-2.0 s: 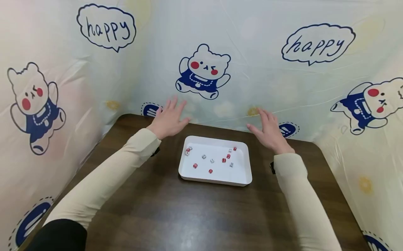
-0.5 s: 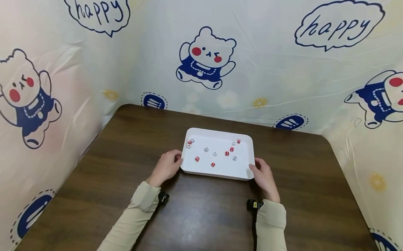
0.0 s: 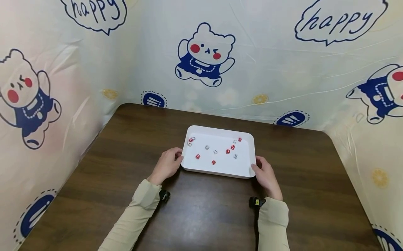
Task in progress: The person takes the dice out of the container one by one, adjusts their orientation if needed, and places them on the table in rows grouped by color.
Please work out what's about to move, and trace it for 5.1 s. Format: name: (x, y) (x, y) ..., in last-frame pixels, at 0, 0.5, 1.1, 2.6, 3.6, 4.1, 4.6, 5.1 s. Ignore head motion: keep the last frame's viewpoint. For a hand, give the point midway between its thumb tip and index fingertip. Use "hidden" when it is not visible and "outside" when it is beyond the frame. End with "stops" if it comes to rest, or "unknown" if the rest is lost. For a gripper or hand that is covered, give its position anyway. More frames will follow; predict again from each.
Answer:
red die: (198, 156) (198, 156) (198, 156) (198, 155) (198, 155) (196, 152) (192, 152) (189, 159)
left hand: (176, 154) (178, 152) (190, 155) (191, 157) (190, 157) (190, 154) (186, 155) (183, 162)

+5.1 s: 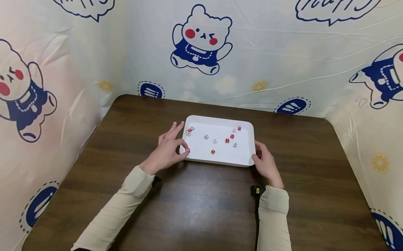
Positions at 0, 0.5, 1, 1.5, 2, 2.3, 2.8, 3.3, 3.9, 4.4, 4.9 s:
red die: (187, 150) (182, 162) (183, 168) stops
left hand: (181, 154) (176, 165) (176, 170) (177, 172) (177, 172) (176, 171) (175, 143) (183, 133) stops

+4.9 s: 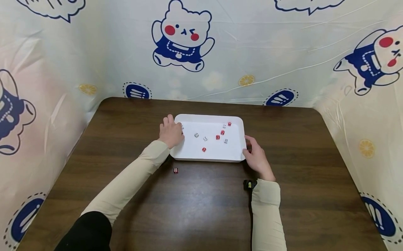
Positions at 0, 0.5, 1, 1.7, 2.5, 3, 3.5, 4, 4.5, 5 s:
red die: (182, 133) (182, 133) (181, 133) (183, 143) (183, 162) (185, 166) (187, 169) hidden hidden hidden
left hand: (174, 132) (174, 134) (174, 135) (175, 146) (174, 166) (175, 168) (177, 171) stops

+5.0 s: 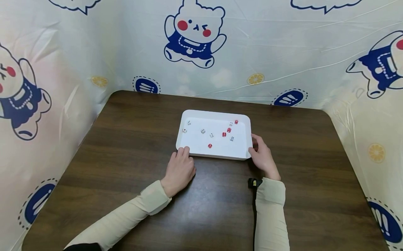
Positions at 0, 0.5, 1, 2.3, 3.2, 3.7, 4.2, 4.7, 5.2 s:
left hand: (184, 166) (182, 162) (190, 149) (203, 147) stops

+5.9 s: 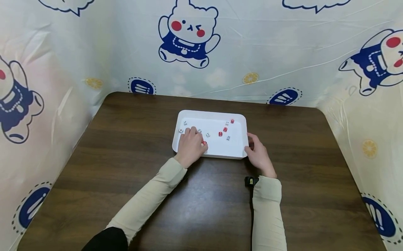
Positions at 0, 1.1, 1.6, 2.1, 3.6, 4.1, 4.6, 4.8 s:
red die: (205, 143) (201, 151) (200, 157) (201, 163) stops
left hand: (196, 145) (193, 153) (192, 160) (193, 165) stops

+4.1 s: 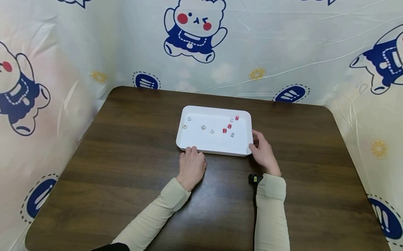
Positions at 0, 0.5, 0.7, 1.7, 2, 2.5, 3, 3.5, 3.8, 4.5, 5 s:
left hand: (196, 163) (196, 163) (196, 163) (211, 135) (218, 127) (225, 126) (223, 130) (219, 130) stops

